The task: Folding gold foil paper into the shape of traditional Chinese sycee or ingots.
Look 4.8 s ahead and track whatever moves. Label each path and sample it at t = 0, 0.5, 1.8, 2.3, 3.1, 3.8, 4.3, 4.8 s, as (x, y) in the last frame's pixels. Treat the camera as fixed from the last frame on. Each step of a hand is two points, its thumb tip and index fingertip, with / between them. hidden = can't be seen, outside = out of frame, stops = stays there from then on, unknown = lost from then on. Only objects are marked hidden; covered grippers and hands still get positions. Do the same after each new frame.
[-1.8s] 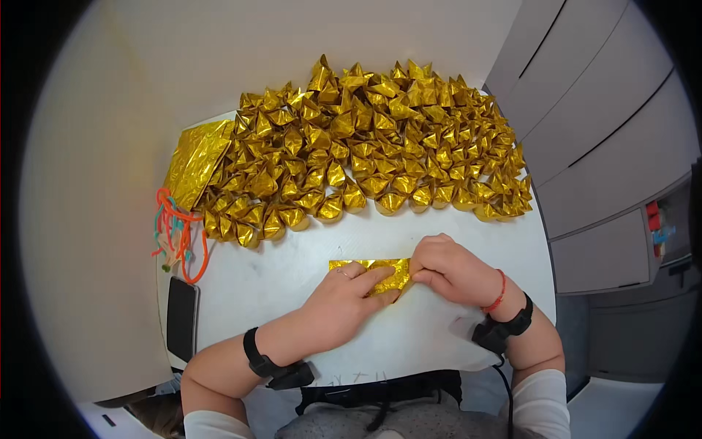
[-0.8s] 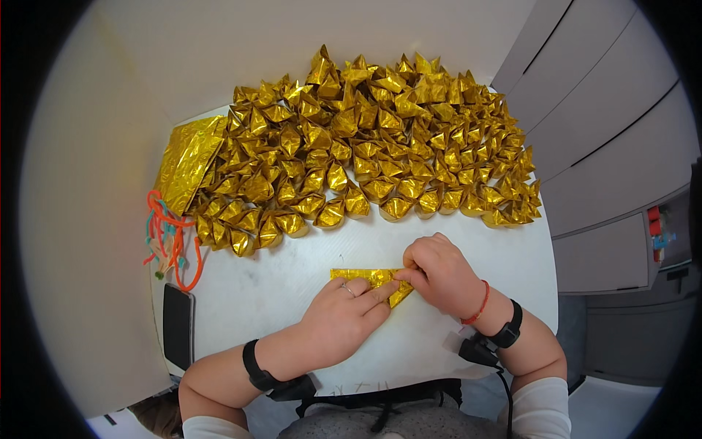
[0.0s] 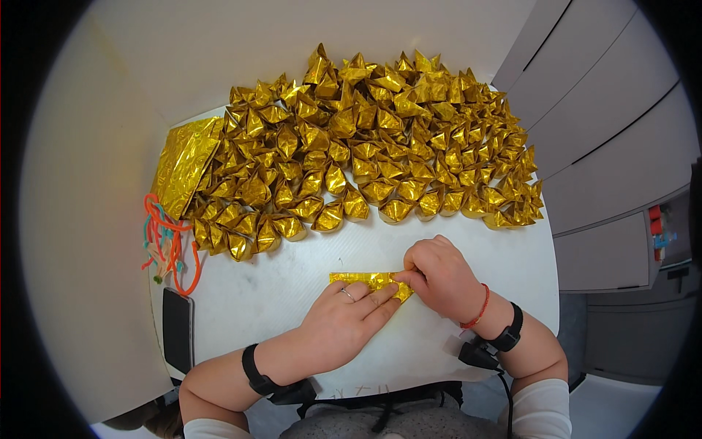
folded gold foil sheet: (376, 282) (375, 284) (378, 282) (371, 288) (368, 279) (395, 269) (394, 285) (394, 289)
left hand: (374, 323)/(395, 301) (373, 328)/(391, 303) (375, 325)/(400, 298) (368, 340)/(386, 311) (367, 341)/(375, 318) (367, 326)/(376, 295) (364, 323)/(373, 293) (369, 315)/(373, 301)

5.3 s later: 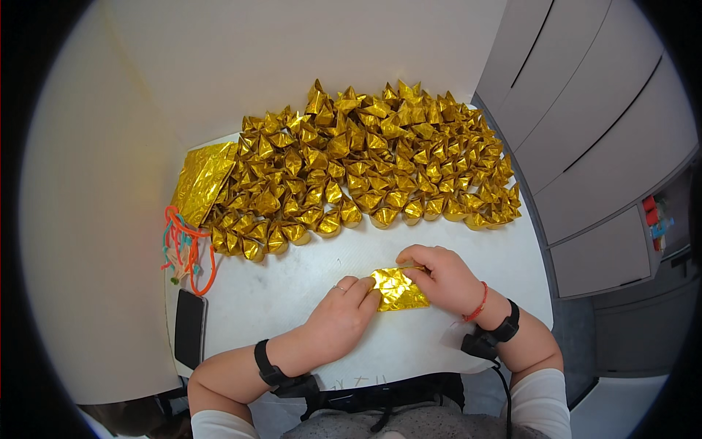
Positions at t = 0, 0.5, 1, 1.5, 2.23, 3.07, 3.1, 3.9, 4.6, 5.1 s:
left hand: (366, 313)/(377, 292) (367, 314)/(391, 289) (368, 316)/(394, 294) (367, 324)/(382, 304) (372, 320)/(391, 295) (370, 321)/(389, 298) stops
right hand: (407, 273)/(402, 263) (425, 281)/(406, 283) (415, 295)/(411, 292) (398, 283)/(405, 279) (397, 283)/(405, 279) (416, 278)/(418, 272) (416, 278)/(418, 273) (417, 282)/(417, 278) (416, 283)/(417, 271) (423, 280)/(435, 260)

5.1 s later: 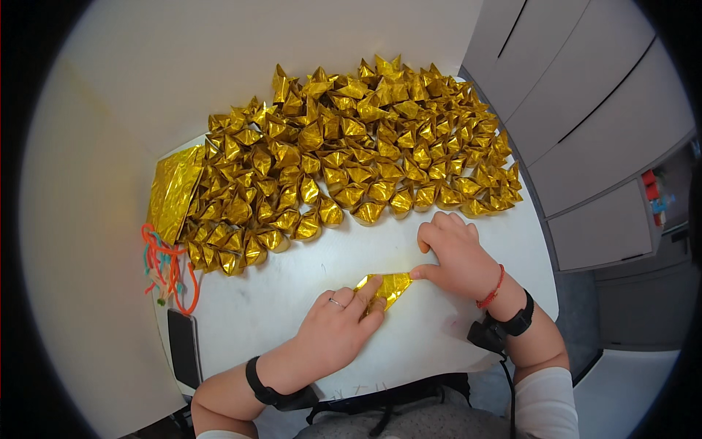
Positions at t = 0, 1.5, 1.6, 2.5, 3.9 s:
folded gold foil sheet: (386, 289) (378, 288) (378, 288) (373, 293) (371, 304)
left hand: (362, 323)/(379, 304) (360, 330)/(380, 311) (359, 331)/(379, 312) (355, 305)/(350, 282) (357, 307)/(355, 303)
right hand: (417, 276)/(428, 254) (401, 278)/(417, 257) (401, 278)/(417, 257) (395, 282)/(383, 266) (386, 303)/(394, 301)

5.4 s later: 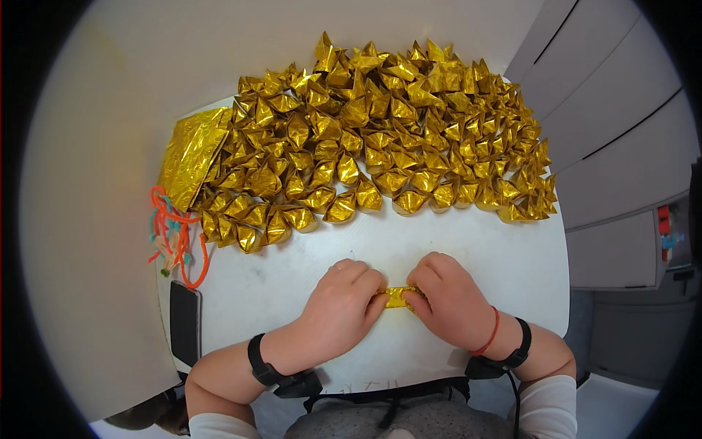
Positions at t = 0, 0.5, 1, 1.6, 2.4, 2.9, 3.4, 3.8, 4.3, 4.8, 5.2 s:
folded gold foil sheet: (397, 297) (394, 296) (400, 297) (401, 294) (404, 308) (400, 314) (401, 293) (399, 290) (402, 285) (398, 294) (401, 299)
left hand: (382, 300)/(383, 290) (383, 293)/(390, 283) (390, 295)/(395, 287) (398, 291)/(397, 282) (386, 276)/(400, 294) (396, 289)/(395, 296) (396, 280)/(402, 294) (413, 312)/(407, 318) (415, 323)/(413, 300) (395, 303)/(400, 286) (395, 312)/(402, 299)

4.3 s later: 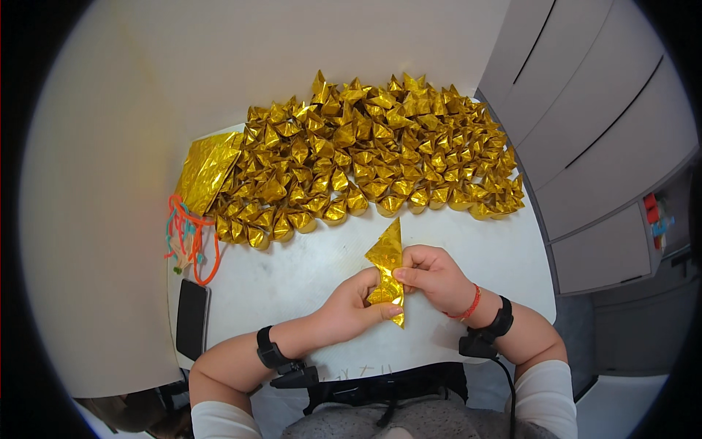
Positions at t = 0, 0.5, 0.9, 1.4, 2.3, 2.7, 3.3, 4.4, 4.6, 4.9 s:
folded gold foil sheet: (388, 273) (386, 285) (389, 291) (388, 287) (383, 287) (387, 298) (385, 277) (380, 300) (381, 302) (383, 312)
left hand: (402, 306)/(399, 289) (383, 292)/(386, 274) (385, 303)/(389, 290) (377, 312)/(389, 295) (374, 308)/(388, 280) (378, 293)/(385, 281) (378, 275)/(379, 271) (380, 287)/(380, 285) (380, 290)/(379, 287) (385, 301)/(384, 298)
right hand: (396, 270)/(405, 279) (391, 286)/(396, 282) (411, 310)/(403, 300) (405, 305)/(412, 302) (398, 296)/(399, 285) (396, 296)/(401, 279) (392, 279)/(399, 280) (396, 279)/(404, 277) (398, 279)/(409, 281) (390, 288)/(402, 290)

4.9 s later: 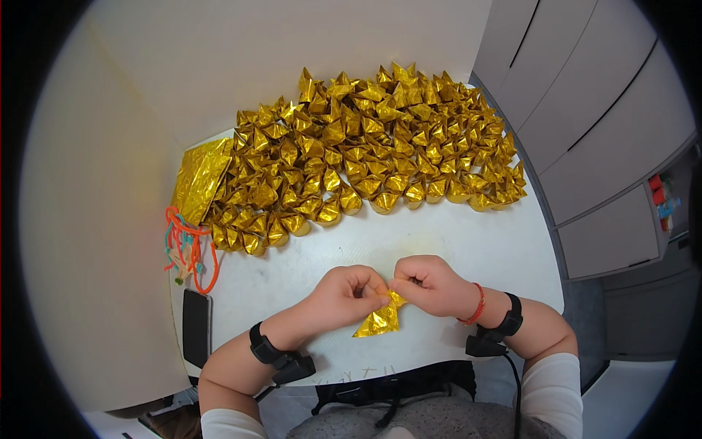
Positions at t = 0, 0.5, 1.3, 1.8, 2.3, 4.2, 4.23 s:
folded gold foil sheet: (384, 313) (403, 299) (400, 291) (383, 267) (394, 277) (388, 300) (388, 299)
left hand: (386, 300)/(385, 298) (394, 307)/(393, 296) (391, 296)/(388, 292) (364, 260)/(376, 268) (381, 281)/(384, 282) (380, 307)/(388, 291) (379, 307)/(388, 291)
right hand: (390, 288)/(403, 289) (394, 277)/(398, 280) (401, 296)/(401, 293) (403, 286)/(401, 283) (401, 276)/(403, 269) (410, 312)/(407, 307) (409, 311)/(406, 306)

